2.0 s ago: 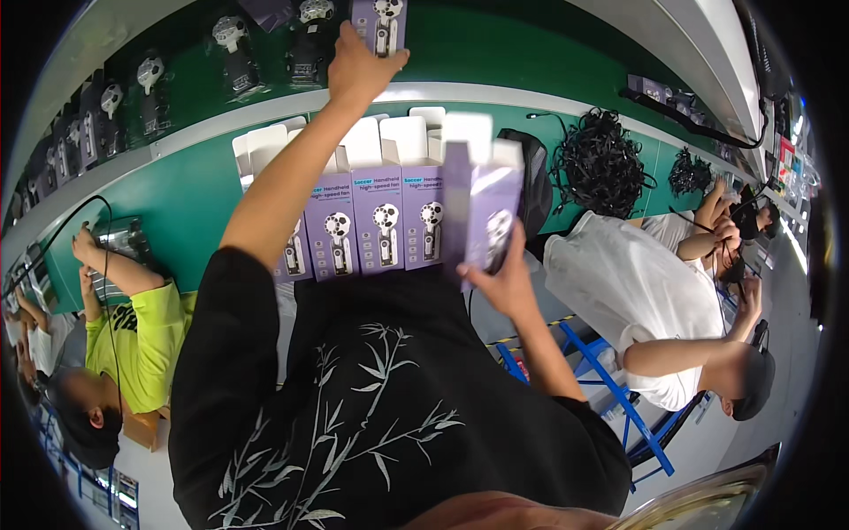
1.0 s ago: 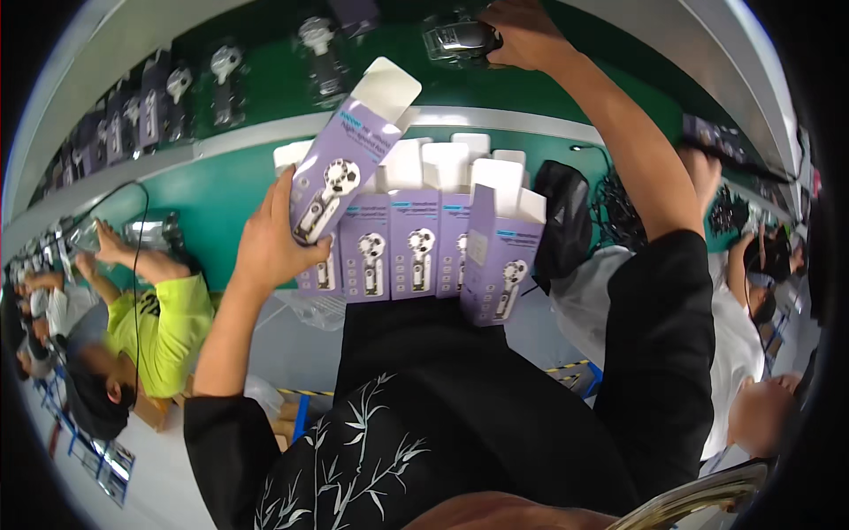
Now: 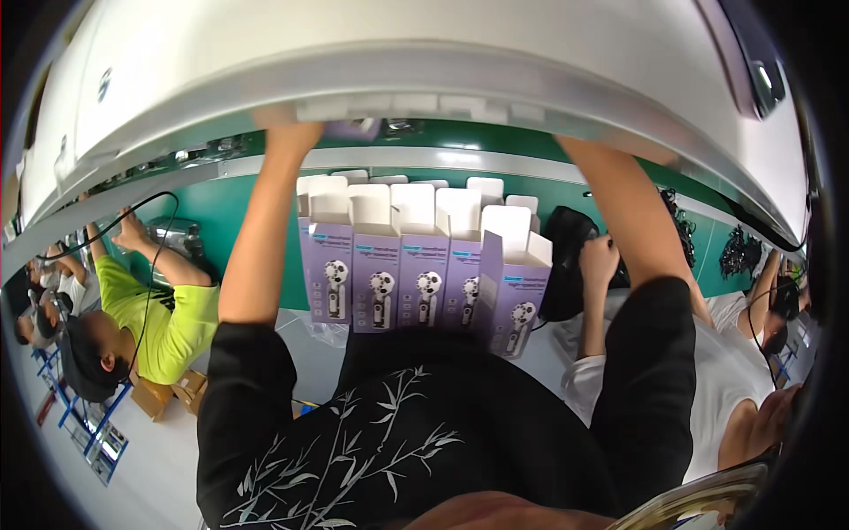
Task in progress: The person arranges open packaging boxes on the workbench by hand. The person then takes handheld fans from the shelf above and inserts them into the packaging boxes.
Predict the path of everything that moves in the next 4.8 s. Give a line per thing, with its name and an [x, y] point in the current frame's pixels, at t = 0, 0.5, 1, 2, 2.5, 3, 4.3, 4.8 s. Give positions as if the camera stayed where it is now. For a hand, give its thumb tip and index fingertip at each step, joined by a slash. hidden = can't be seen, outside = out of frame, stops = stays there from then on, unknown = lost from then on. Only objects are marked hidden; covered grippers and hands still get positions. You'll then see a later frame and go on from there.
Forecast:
purple fan box: [542, 141] [612, 130] [612, 130] [612, 130] [612, 130] [612, 130] [612, 130] hidden
purple fan box: [350, 129] [330, 148] hidden hidden [561, 60] stops
purple fan box: hidden hidden hidden [265, 144] [492, 99] [461, 110] stops
purple fan box: [330, 265] [330, 265] [330, 265] [330, 265] [330, 265] [318, 251] [229, 123] [285, 145]
handheld fan in clear tray: [246, 113] [246, 113] [246, 113] [391, 69] [565, 109] [561, 116] hidden hidden
handheld fan in clear tray: hidden hidden hidden [289, 107] [289, 107] [328, 119] [296, 120] [333, 101]
left hand: [311, 93]/[307, 79] [302, 155]/[309, 133] [308, 70]/[293, 58] [313, 182]/[303, 137] [339, 230]/[296, 194] [336, 292]/[296, 265] [279, 148]/[238, 126] [316, 182]/[295, 133]
right hand: [492, 134]/[498, 141] [487, 77]/[488, 80] [591, 97]/[586, 93] [467, 87]/[468, 64] [538, 116]/[528, 105] [360, 95]/[342, 91] [337, 91]/[318, 95] [401, 104]/[378, 83]

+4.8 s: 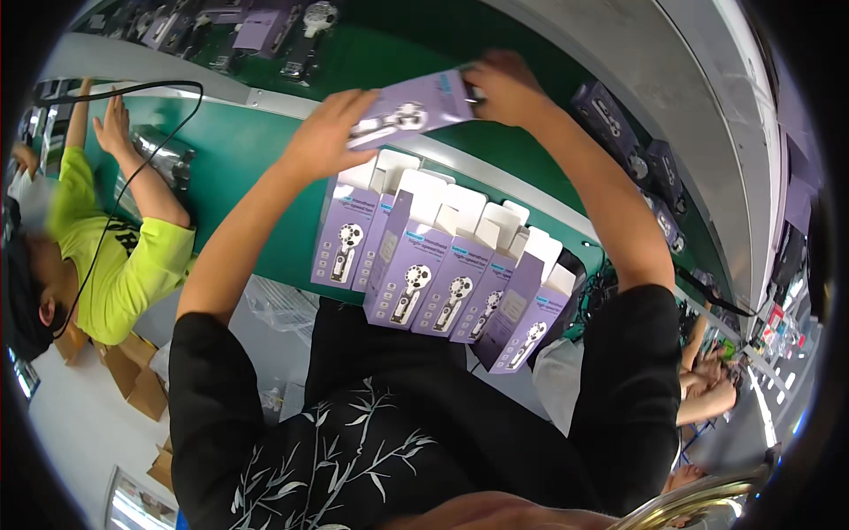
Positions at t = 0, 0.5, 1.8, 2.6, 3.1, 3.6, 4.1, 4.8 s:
purple fan box: [411, 109] [487, 107] [565, 133] [565, 133] [565, 133] hidden hidden hidden
purple fan box: [265, 29] [265, 29] [437, 84] [532, 76] [532, 76] hidden hidden hidden
purple fan box: hidden [177, 28] [177, 28] [276, 158] [371, 133] [482, 112] stops
purple fan box: hidden hidden hidden [272, 19] [272, 19] [287, 6] [291, 151] [473, 48]
handheld fan in clear tray: [308, 41] [308, 41] [506, 58] [597, 122] [597, 122] hidden hidden hidden
handheld fan in clear tray: hidden [241, 47] [241, 47] [349, 45] [435, 124] [551, 151] hidden hidden
handheld fan in clear tray: hidden hidden hidden [286, 41] [286, 41] [286, 41] [352, 26] [519, 77]
left hand: [371, 150]/[372, 91] [444, 140]/[449, 88] [392, 79]/[395, 73] [271, 232]/[241, 181] [335, 171]/[358, 121] [295, 11]/outside [279, 203]/[238, 163] [360, 107]/[345, 83]
right hand: [477, 109]/[464, 79] [541, 133]/[542, 121] [525, 74]/[528, 48] [356, 41]/[344, 39] [457, 135]/[447, 106] [489, 67]/[480, 62] [404, 47]/[396, 29] [503, 42]/[500, 25]

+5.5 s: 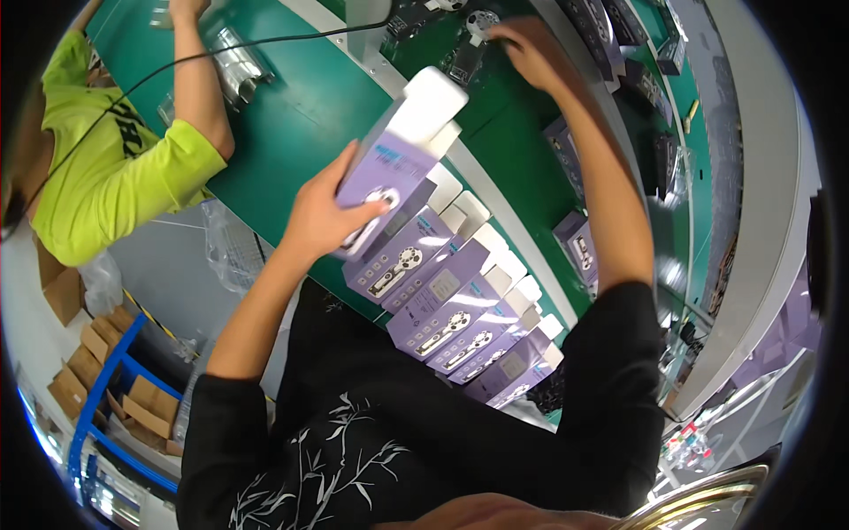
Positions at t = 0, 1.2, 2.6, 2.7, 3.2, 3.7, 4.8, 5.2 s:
purple fan box: [395, 170] [525, 188] [525, 188] [525, 188] [525, 188] hidden hidden hidden
purple fan box: hidden outside [574, 132] [593, 103] [624, 142] [624, 142] hidden hidden
purple fan box: hidden hidden [474, 25] [485, 17] [459, 121] [499, 148] [601, 171] [637, 183]
purple fan box: hidden hidden [420, 0] [420, 0] [420, 0] [420, 0] [401, 131] [425, 126]
handheld fan in clear tray: [417, 17] [449, 55] hidden hidden [635, 176] [635, 176] hidden hidden
handheld fan in clear tray: hidden hidden [506, 40] [506, 40] [487, 73] [577, 241] hidden hidden
handheld fan in clear tray: hidden hidden hidden hidden hidden outside [407, 26] [508, 104]
left hand: [384, 206]/[351, 144] [464, 11]/outside [478, 125]/[513, 97] [485, 42]/[497, 2] [442, 168]/[417, 120] [480, 199]/[485, 166] [355, 186]/[341, 138] [377, 169]/[360, 117]
right hand: [494, 53]/[490, 33] [470, 44]/[455, 32] [576, 159]/[575, 148] [600, 143]/[602, 136] [471, 54]/[459, 50] [547, 238]/[555, 213] [414, 10]/[404, 6] [526, 115]/[522, 93]

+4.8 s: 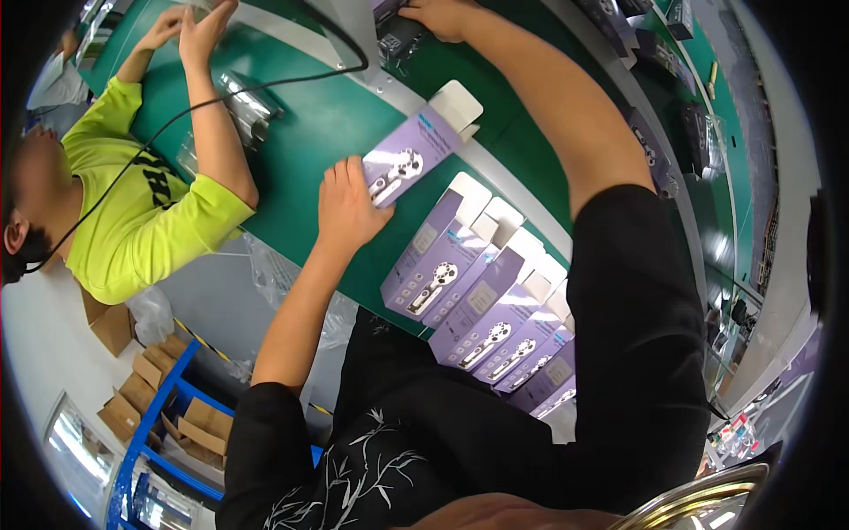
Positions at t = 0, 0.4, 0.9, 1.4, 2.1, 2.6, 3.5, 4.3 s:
purple fan box: [621, 170] [661, 178] [661, 178] [661, 178] hidden hidden hidden hidden
purple fan box: [415, 148] [438, 140] [567, 179] [569, 196] [601, 232] [601, 232] [601, 232] hidden
purple fan box: hidden [392, 8] [441, 10] [452, 154] [381, 201] [578, 86] hidden hidden
purple fan box: hidden hidden hidden hidden hidden outside outside [397, 237]
handheld fan in clear tray: [402, 38] [522, 103] [613, 209] [617, 231] [621, 258] [621, 258] hidden hidden
handheld fan in clear tray: hidden hidden hidden [395, 6] [483, 42] [629, 132] hidden hidden
left hand: [382, 205]/[361, 160] [402, 186]/[376, 136] [422, 35]/outside [400, 207]/[391, 161] [334, 222]/[333, 201] [422, 88]/[403, 57] [391, 202]/[381, 167] [424, 292]/[368, 200]
right hand: [412, 19]/[401, 16] [545, 110]/[538, 87] [607, 210]/[610, 196] [597, 238]/[604, 225] [505, 63]/[506, 33] [617, 135]/[621, 126] [526, 11]/outside [441, 141]/[421, 120]

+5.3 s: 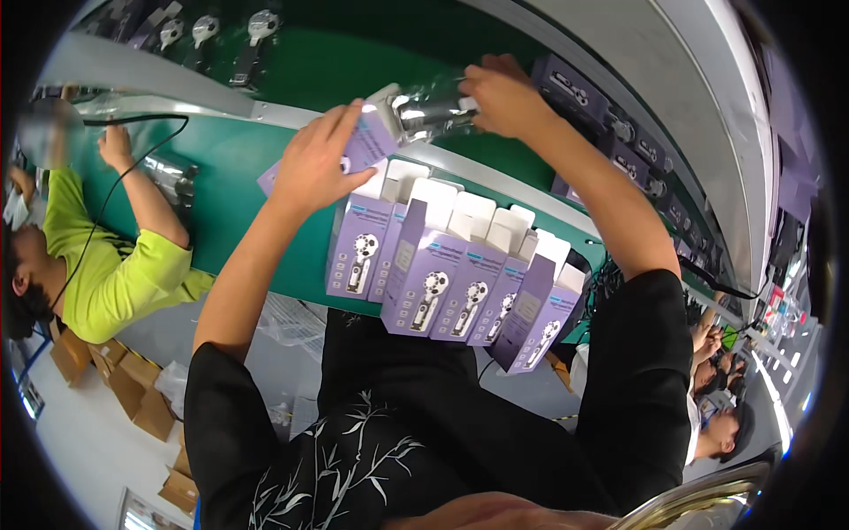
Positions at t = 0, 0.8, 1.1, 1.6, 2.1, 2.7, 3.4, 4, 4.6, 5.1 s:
purple fan box: [342, 148] [539, 119] hidden hidden hidden hidden hidden hidden hidden hidden
purple fan box: [357, 242] [357, 242] [350, 229] [330, 161] [542, 74] hidden hidden hidden hidden hidden
purple fan box: [389, 245] [389, 245] [389, 245] [389, 245] [401, 210] [321, 208] [468, 82] hidden hidden hidden
purple fan box: hidden hidden hidden hidden hidden hidden [186, 34] [186, 34] [275, 20] [480, 56]
handheld fan in clear tray: [435, 113] [588, 139] hidden hidden hidden hidden hidden hidden hidden hidden
handheld fan in clear tray: [255, 48] [255, 48] [255, 48] [367, 98] hidden hidden hidden hidden hidden hidden
handheld fan in clear tray: [200, 42] [200, 42] [200, 42] [200, 42] [200, 42] [232, 83] hidden hidden hidden hidden
handheld fan in clear tray: hidden hidden hidden hidden hidden hidden [246, 48] [274, 39] [432, 31] [532, 75]
left hand: [367, 165]/[358, 99] [359, 244]/[316, 207] [358, 274]/[320, 244] [321, 190]/[295, 142] [410, 246]/[378, 220] [317, 224]/[295, 199] [295, 90]/[283, 76] [296, 59]/[262, 31] [274, 23]/[267, 3] [449, 63]/[437, 8]
right hand: [480, 118]/[470, 96] [583, 139]/[583, 128] [329, 40]/[321, 34] [393, 100]/[378, 85] [586, 100]/[587, 96] [314, 53]/[301, 46] [526, 96]/[524, 80] [361, 7]/[352, 8] [445, 42]/[439, 14] [536, 62]/[538, 46]

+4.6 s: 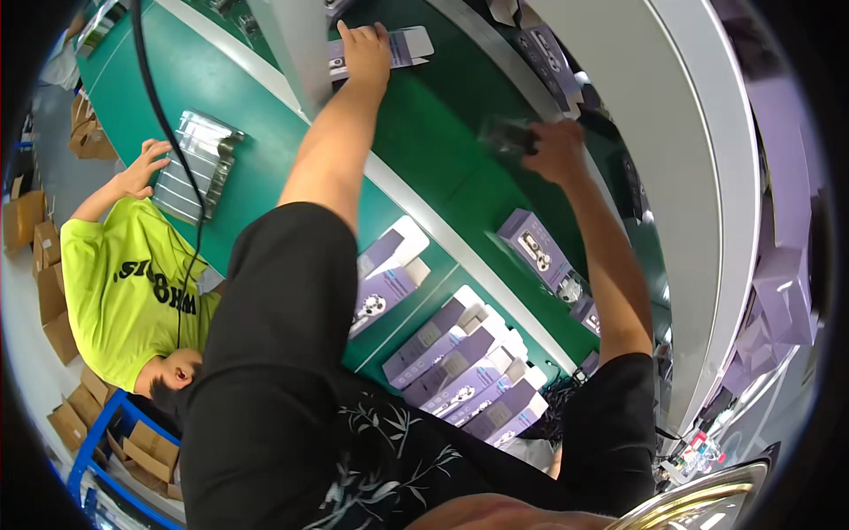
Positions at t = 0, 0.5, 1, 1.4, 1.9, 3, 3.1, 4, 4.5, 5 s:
purple fan box: [511, 413] [511, 413] [504, 428] [504, 428] [483, 421] [511, 406] [510, 406] [506, 414] [487, 431] hidden
purple fan box: [385, 278] [385, 278] [364, 278] [368, 289] [393, 312] [398, 308] [404, 307] [407, 338] [384, 341] [369, 333]
purple fan box: [378, 53] [541, 180] [543, 194] [543, 194] [543, 194] [543, 194] [543, 194] hidden hidden hidden
purple fan box: hidden hidden hidden hidden hidden hidden hidden [450, 97] [450, 97] [419, 146]
handheld fan in clear tray: [512, 138] [571, 203] [580, 237] [580, 237] [580, 237] [580, 237] [580, 237] hidden hidden hidden
left hand: [372, 50]/[375, 24] [521, 195]/[539, 142] [359, 236]/[341, 216] [350, 258]/[338, 248] [373, 297]/[356, 264] [372, 304]/[362, 270] [371, 304]/[362, 269] [392, 329]/[378, 296] [362, 323]/[357, 311] [415, 183]/[386, 133]
right hand: [523, 163]/[529, 131] [583, 205]/[591, 188] [519, 383]/[540, 375] [536, 403]/[531, 395] [499, 393]/[499, 390] [494, 395]/[513, 389] [488, 396]/[509, 390] [505, 399]/[520, 395] [489, 264]/[495, 252] [444, 175]/[443, 180]

